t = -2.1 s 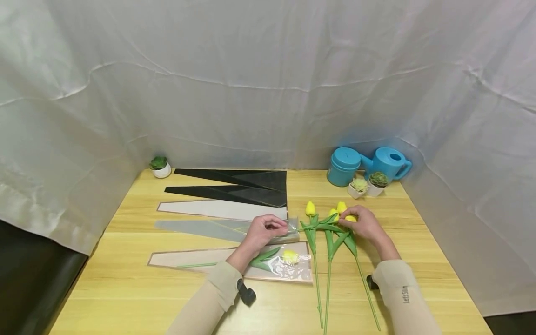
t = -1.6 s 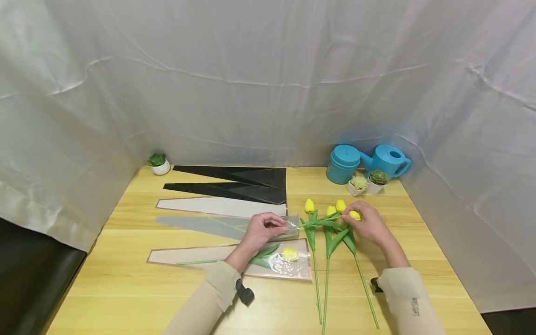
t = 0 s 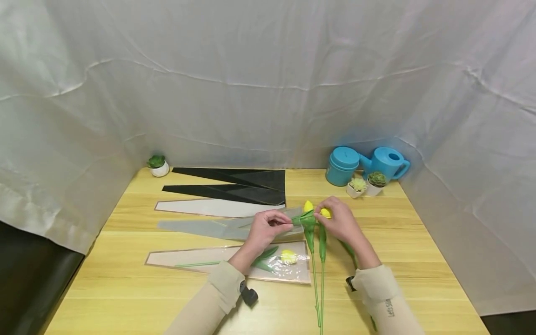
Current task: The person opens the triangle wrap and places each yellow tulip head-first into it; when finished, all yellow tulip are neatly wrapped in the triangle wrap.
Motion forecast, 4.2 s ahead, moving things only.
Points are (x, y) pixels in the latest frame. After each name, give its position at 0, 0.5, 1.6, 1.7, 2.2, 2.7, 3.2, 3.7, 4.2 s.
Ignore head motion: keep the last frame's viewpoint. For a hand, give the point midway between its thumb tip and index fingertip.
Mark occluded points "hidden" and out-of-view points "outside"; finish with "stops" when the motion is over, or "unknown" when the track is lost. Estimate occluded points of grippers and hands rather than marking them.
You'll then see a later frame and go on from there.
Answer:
yellow tulip: (291, 221) (290, 222) (283, 220) (282, 219) (281, 221) (280, 222) (279, 223) (274, 224) (267, 226)
left hand: (293, 224) (294, 223) (283, 218) stops
right hand: (317, 214) (314, 214) (308, 213) (307, 213) (307, 211) (313, 212) (313, 214) (309, 214) (305, 216)

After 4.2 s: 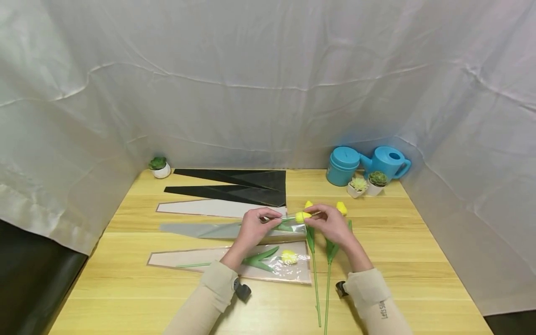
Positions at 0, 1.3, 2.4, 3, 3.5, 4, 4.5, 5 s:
yellow tulip: (267, 226) (256, 228) (248, 231) stops
left hand: (283, 218) (287, 217) (280, 221) (271, 223) (270, 223) (266, 220) (260, 217) (259, 219)
right hand: (305, 216) (301, 220) (303, 219) (301, 222) (329, 217) (358, 227) (363, 245) (360, 253)

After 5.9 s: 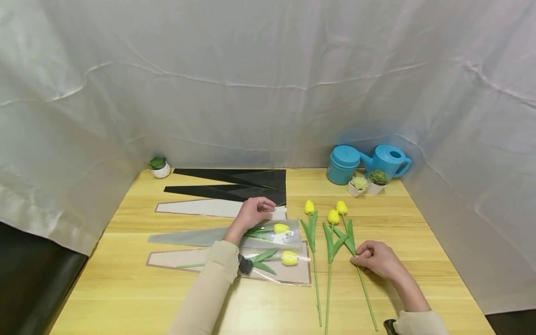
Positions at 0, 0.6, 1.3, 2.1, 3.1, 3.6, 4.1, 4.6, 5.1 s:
yellow tulip: (354, 254) (354, 254) (354, 254) (354, 255) (364, 234) (368, 221) (371, 212) (364, 202) (346, 197)
right hand: (356, 258) (357, 260) (357, 260) (357, 260) (365, 240) (367, 227) (366, 217) (354, 205) (338, 198)

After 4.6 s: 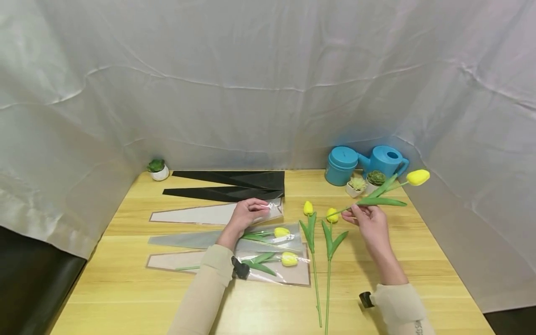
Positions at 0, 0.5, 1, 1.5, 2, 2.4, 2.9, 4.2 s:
yellow tulip: (362, 203) (344, 198) (327, 198) (313, 201) (305, 202) (300, 201) (298, 203) (299, 207)
right hand: (352, 206) (336, 199) (321, 199) (308, 202) (300, 204) (295, 204) (292, 206) (326, 190)

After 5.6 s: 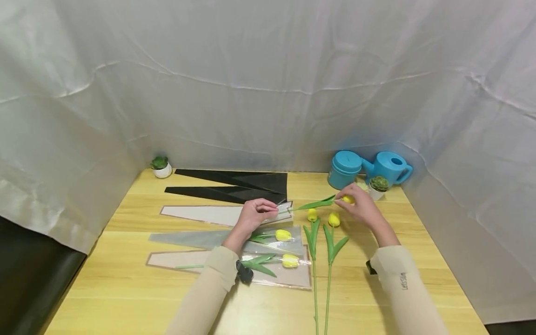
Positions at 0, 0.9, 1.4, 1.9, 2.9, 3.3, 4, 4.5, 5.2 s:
yellow tulip: (303, 207) (290, 210) (284, 213) (278, 214) (278, 211) (276, 211) (275, 212) (272, 212) (263, 214)
white triangle wrap with pink border: (236, 215) (240, 216) (243, 215) (244, 215) (249, 214) stops
left hand: (279, 211) (284, 209) (287, 210) (290, 212) (277, 209) stops
right hand: (337, 201) (319, 205) (309, 208) (304, 209) (308, 208) (303, 209) (309, 204) (309, 206) (302, 207)

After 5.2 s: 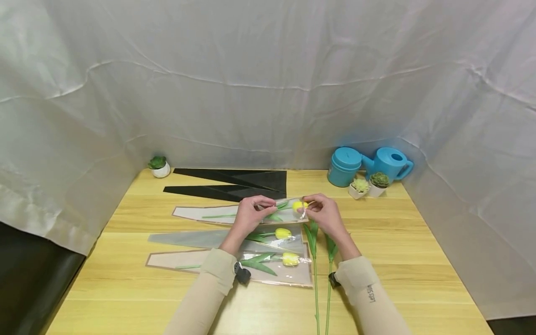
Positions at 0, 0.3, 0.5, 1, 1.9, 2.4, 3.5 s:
yellow tulip: (262, 212) (258, 213) (257, 214) (255, 214) (249, 213) (246, 216) (243, 215)
left hand: (279, 206) (279, 206) (280, 206) (279, 206) (275, 204) (273, 207) (263, 209)

